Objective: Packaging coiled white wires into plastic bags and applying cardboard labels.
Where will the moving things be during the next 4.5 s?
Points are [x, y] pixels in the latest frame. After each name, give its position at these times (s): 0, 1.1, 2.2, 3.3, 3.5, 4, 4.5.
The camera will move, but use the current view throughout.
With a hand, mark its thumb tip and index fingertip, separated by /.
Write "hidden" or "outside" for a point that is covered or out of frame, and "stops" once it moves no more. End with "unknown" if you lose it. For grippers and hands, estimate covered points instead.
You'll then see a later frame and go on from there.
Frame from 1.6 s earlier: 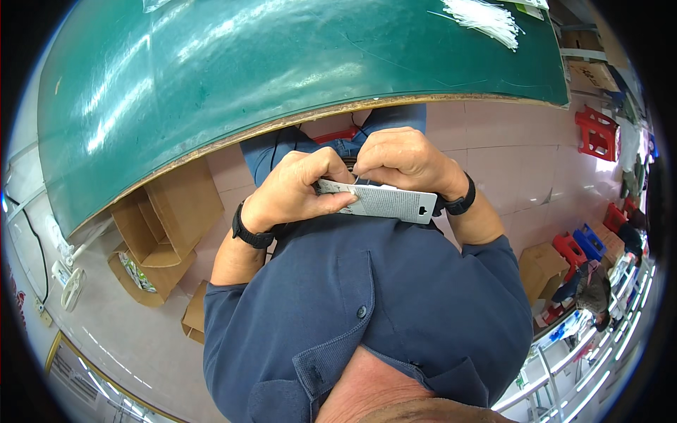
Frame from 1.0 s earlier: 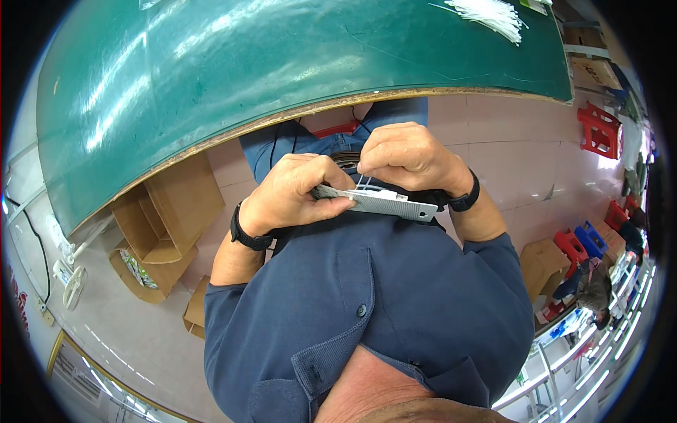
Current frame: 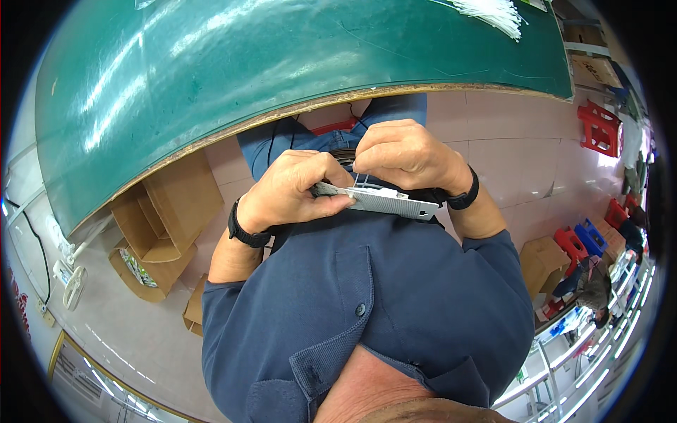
green and white cardboard label: [379, 203] [380, 203] hidden [381, 201] [381, 201] [373, 194] [280, 62]
coiled white USB cable: [372, 190] [374, 191] hidden hidden hidden hidden [235, 65]
white zip tie: [361, 181] [361, 184] [362, 184] [355, 194] [352, 199] [344, 191] hidden
right hand: [365, 174]/[362, 168] [368, 172]/[365, 169] [371, 173]/[367, 171] [368, 185]/[366, 180] [364, 188]/[362, 185] [360, 169]/[355, 166] [292, 107]/[293, 103]

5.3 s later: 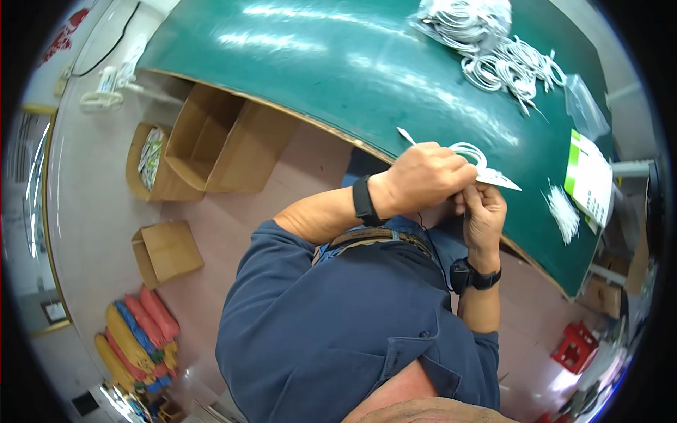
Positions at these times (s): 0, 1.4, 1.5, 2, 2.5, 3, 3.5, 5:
green and white cardboard label: [481, 177] [480, 154] [476, 154] [476, 155] [470, 158] [467, 158] [466, 160] [461, 162]
white zip tie: hidden [469, 192] [465, 194] [465, 202] [458, 202] [452, 200] stops
left hand: [461, 179]/[458, 175] [449, 155]/[446, 135] [454, 153]/[453, 134] [455, 177]/[463, 163] [456, 180]/[461, 173] [455, 176]/[460, 172] [456, 176]/[460, 172] [454, 150]/[464, 135]
right hand: [468, 185]/[464, 181] [500, 176]/[493, 171] [491, 176]/[486, 171] [492, 177]/[502, 167] [481, 185]/[487, 177] [473, 184]/[478, 180] [469, 185]/[476, 182] [474, 154]/[481, 143]

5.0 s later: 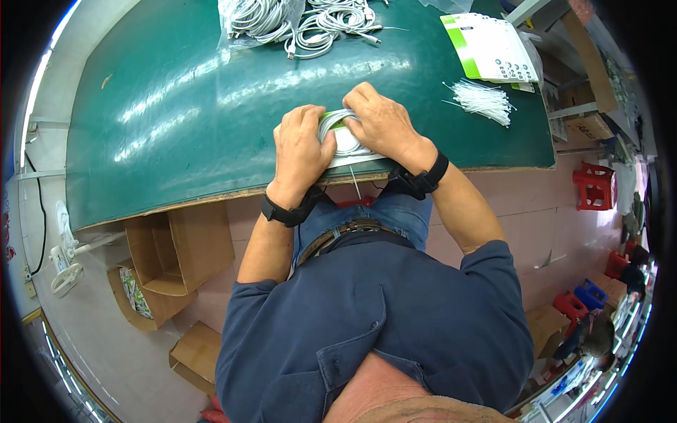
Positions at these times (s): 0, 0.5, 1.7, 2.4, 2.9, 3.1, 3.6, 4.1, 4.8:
green and white cardboard label: [342, 137] [349, 156] [363, 159] [366, 160] [359, 170] [358, 172] [369, 169] [371, 169] [370, 161]
coiled white USB cable: [342, 133] [349, 153] [349, 158] [355, 161] [358, 167] [358, 168] [356, 171] [355, 171] [355, 164]
white zip tie: [354, 181] [360, 200] [357, 200] hidden hidden hidden hidden hidden hidden
white zip tie: hidden hidden hidden hidden hidden hidden hidden [509, 107] [528, 98]
left hand: [327, 133]/[325, 114] [336, 149]/[334, 132] [331, 156]/[332, 142] [344, 154]/[337, 142] [351, 159]/[346, 145] [351, 160]/[349, 146] [346, 162]/[342, 153] [345, 162]/[340, 153] [344, 151]/[338, 145]
right hand: [350, 120]/[349, 105] [360, 139]/[359, 128] [406, 175]/[412, 155] [402, 149]/[399, 126] [368, 155]/[364, 140] [365, 157]/[363, 143] [448, 121]/[449, 110] [516, 112]/[516, 105] [529, 119]/[527, 114]

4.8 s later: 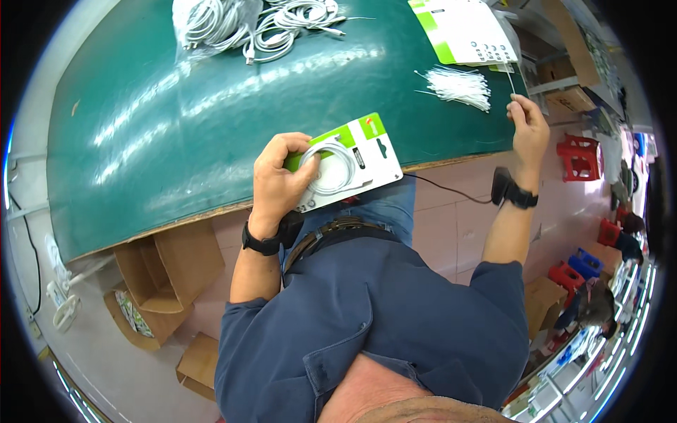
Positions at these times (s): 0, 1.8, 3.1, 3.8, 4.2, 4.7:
green and white cardboard label: [344, 164] [272, 144] [360, 201] [365, 197] [340, 195] [341, 225]
coiled white USB cable: [328, 168] [249, 156] [340, 207] [347, 205] [331, 206] [338, 230]
white zip tie: hidden [305, 206] [374, 258] [368, 245] hidden hidden
white zip tie: [510, 80] [328, 142] [316, 177] [329, 168] [331, 204] [335, 208]
left hand: [315, 156]/[308, 151] [280, 153]/[291, 131] [332, 190]/[329, 177] [337, 189]/[326, 183] [327, 188]/[317, 183] [338, 224]/[330, 210]
right hand: [512, 103]/[509, 98] [367, 146]/[365, 147] [347, 180]/[338, 166] [350, 161]/[342, 154] [340, 200]/[335, 193] [347, 218]/[348, 217]

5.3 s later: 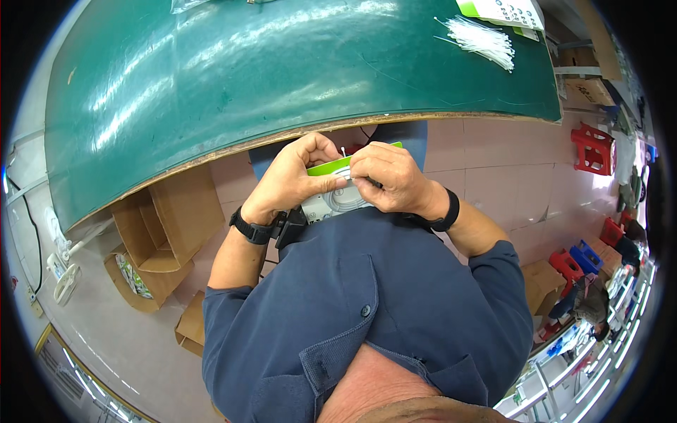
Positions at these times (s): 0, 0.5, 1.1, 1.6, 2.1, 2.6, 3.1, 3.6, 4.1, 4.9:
right hand: [359, 178]/[359, 175] [359, 180]/[360, 178] [362, 186]/[362, 183] [364, 189]/[365, 186] [370, 203]/[371, 199] [372, 203]/[373, 201] [375, 205]/[376, 206] [375, 203]/[378, 203] [376, 205]/[380, 204] [380, 205]/[378, 206]

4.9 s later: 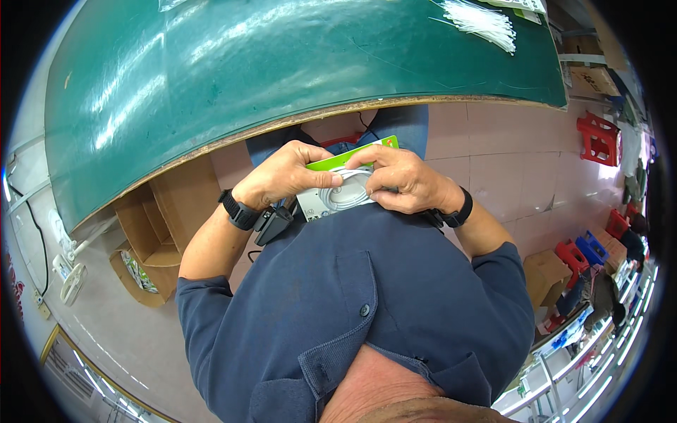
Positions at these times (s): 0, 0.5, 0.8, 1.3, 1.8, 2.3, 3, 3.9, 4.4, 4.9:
white zip tie: hidden hidden hidden hidden [353, 167] [352, 137] [356, 178] [360, 147] [351, 182] [355, 181]
right hand: [377, 193]/[375, 195] [380, 193]/[375, 195] [382, 194]/[376, 196] [381, 192]/[377, 195] [367, 172]/[369, 172] [357, 158]/[357, 154] [364, 192]/[365, 188] [368, 169]/[360, 164] [366, 190]/[358, 187] [367, 188]/[359, 184]

